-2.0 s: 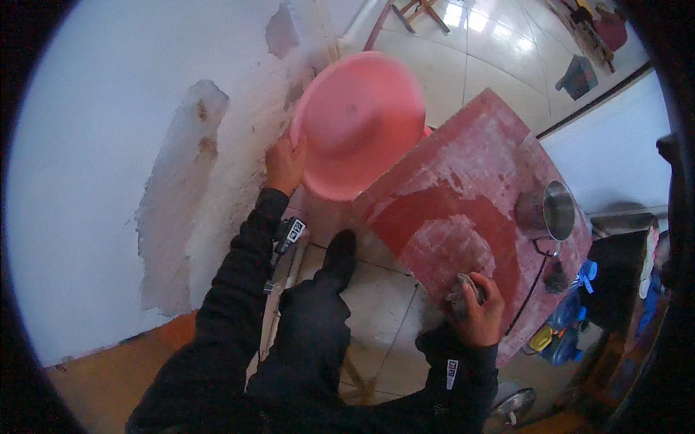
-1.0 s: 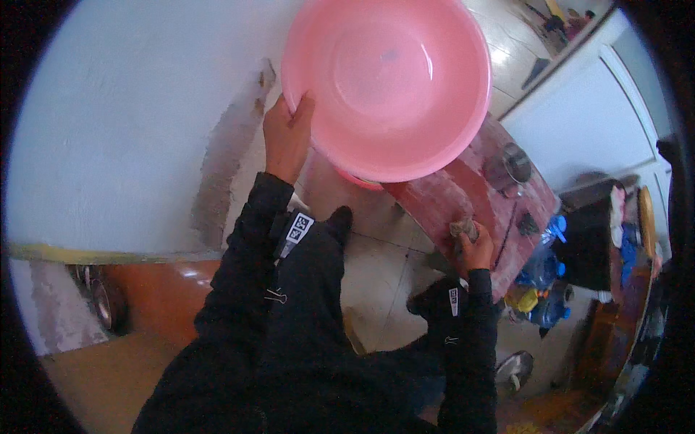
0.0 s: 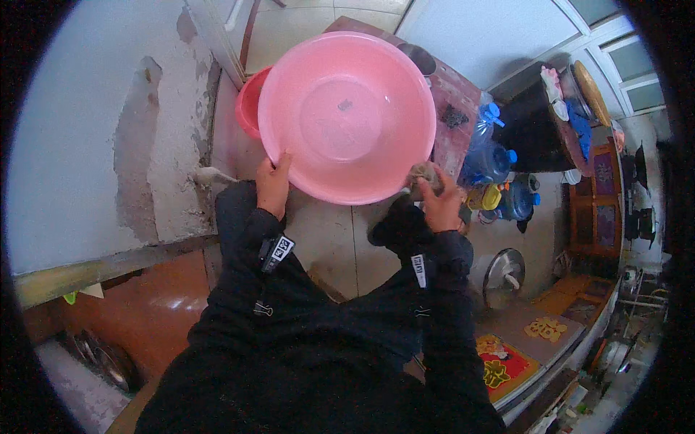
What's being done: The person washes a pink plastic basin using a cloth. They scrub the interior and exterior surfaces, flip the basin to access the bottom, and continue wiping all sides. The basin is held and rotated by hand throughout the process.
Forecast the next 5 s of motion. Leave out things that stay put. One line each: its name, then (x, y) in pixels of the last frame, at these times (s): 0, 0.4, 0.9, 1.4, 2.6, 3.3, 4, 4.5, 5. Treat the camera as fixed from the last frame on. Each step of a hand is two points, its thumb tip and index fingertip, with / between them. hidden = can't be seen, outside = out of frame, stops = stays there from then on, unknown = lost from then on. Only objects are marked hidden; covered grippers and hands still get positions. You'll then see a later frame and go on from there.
pink plastic basin: (346, 118) (345, 120) (342, 122) (335, 126) (338, 129) (340, 130) (344, 136) stops
gray cleaning cloth: (422, 177) (340, 200) (345, 205) (356, 208) (380, 199) (405, 184) (417, 181) (376, 211) (405, 198)
left hand: (286, 149)/(290, 154) (297, 166)/(307, 170) (296, 176)/(306, 177) (293, 178)/(301, 183) (311, 193)/(323, 199) (281, 176)/(296, 183) (302, 187)/(315, 193) (312, 197)/(325, 199) (320, 197)/(333, 197)
right hand: (419, 181)/(430, 168) (337, 205)/(345, 187) (345, 213)/(354, 197) (352, 212)/(363, 198) (380, 197)/(389, 188) (399, 188)/(409, 177) (408, 191)/(429, 175) (375, 215)/(387, 195) (398, 201)/(413, 188)

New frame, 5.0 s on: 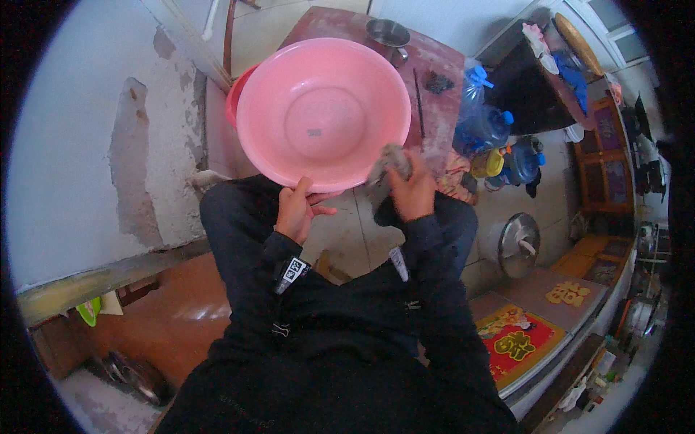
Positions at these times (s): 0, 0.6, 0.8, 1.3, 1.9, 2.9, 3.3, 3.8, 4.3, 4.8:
pink plastic basin: (324, 115) (324, 118) (332, 114) (338, 115) (344, 113) (338, 125) (340, 126) (352, 136) (349, 132) (346, 127)
gray cleaning cloth: (391, 165) (398, 156) (369, 192) (392, 180) (395, 178) (357, 208) (365, 212) (382, 95) (336, 177) (312, 150)
left hand: (307, 175)/(321, 175) (267, 157)/(281, 163) (294, 168)/(305, 170) (288, 166)/(293, 161) (276, 154)/(282, 158) (289, 189)/(298, 194) (275, 150)/(278, 152) (290, 166)/(288, 168) (291, 161)/(293, 165) (291, 158)/(295, 161)
right hand: (385, 169)/(398, 154) (395, 157)/(406, 148) (361, 200)/(372, 186) (381, 184)/(392, 175) (385, 180)/(398, 170) (350, 212)/(362, 200) (357, 218)/(366, 205) (374, 98)/(378, 92) (335, 178)/(335, 174) (312, 156)/(310, 145)

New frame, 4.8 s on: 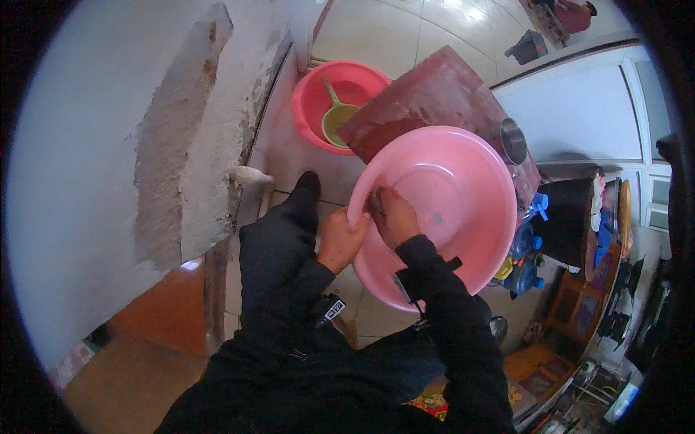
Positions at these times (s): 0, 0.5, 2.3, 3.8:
pink plastic basin: (433, 215) (441, 220) (435, 221) (426, 234)
gray cleaning cloth: (377, 202) (397, 190) (392, 270) (428, 266)
left hand: (366, 215)/(363, 213) (372, 214)/(369, 211) (370, 202)/(369, 195) (368, 198)/(361, 192)
right hand: (375, 209)/(377, 195) (398, 179)/(400, 171) (391, 269)/(389, 254) (430, 260)/(431, 250)

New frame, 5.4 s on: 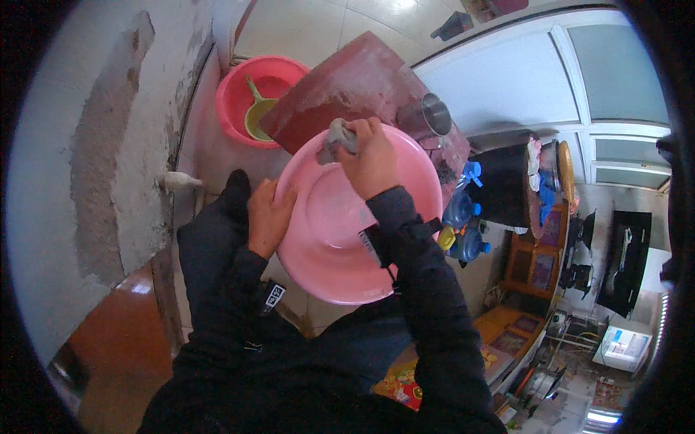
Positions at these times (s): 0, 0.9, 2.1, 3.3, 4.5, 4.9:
gray cleaning cloth: (338, 141) (377, 128) (427, 241) (376, 244) (305, 203) (327, 163)
right hand: (341, 152)/(349, 132) (380, 139)/(378, 124) (434, 241)/(442, 234) (376, 252)/(369, 240) (308, 195)/(307, 193) (335, 165)/(333, 155)

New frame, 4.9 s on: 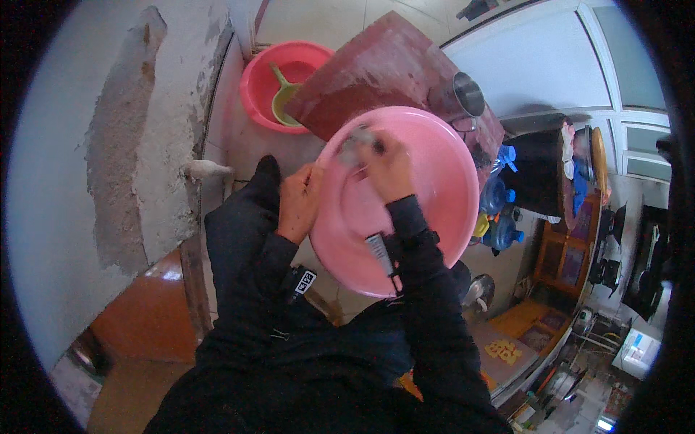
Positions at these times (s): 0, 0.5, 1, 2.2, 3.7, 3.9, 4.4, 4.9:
gray cleaning cloth: (357, 146) (394, 119) (381, 124) (335, 225) (343, 170) (331, 230) (351, 155) (330, 221)
left hand: (319, 167)/(321, 174) (317, 165)/(322, 172) (310, 159)/(322, 175) (303, 156)/(317, 168) (308, 155)/(312, 170) (307, 154)/(313, 168) (302, 151)/(322, 167) (294, 145)/(324, 160)
right hand: (365, 148)/(363, 138) (404, 109)/(397, 109) (390, 117)/(385, 113) (341, 216)/(339, 207) (340, 170)/(343, 160) (334, 228)/(334, 223) (348, 155)/(344, 151) (327, 215)/(335, 203)

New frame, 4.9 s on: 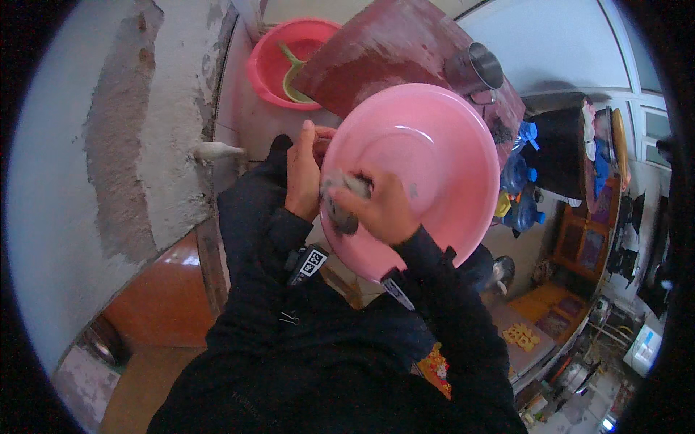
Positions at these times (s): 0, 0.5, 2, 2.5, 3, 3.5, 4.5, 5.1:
pink plastic basin: (410, 181) (407, 182) (405, 176) (399, 151) (402, 153) (406, 144) (411, 128) (427, 120)
gray cleaning cloth: (344, 197) (344, 217) (343, 215) (390, 243) (458, 225) (478, 180) (486, 210) (475, 212)
left hand: (303, 120)/(337, 134) (293, 118)/(335, 132) (327, 128)/(324, 121) (312, 120)/(308, 114) (307, 119)/(304, 115) (306, 129)/(290, 100) (399, 204)/(412, 188) (408, 162)/(399, 149)
right hand: (340, 192)/(349, 179) (335, 218)/(343, 204) (338, 227)/(345, 210) (378, 262)/(379, 242) (454, 238)/(464, 220) (475, 178)/(479, 178) (502, 215)/(498, 205) (485, 211)/(481, 202)

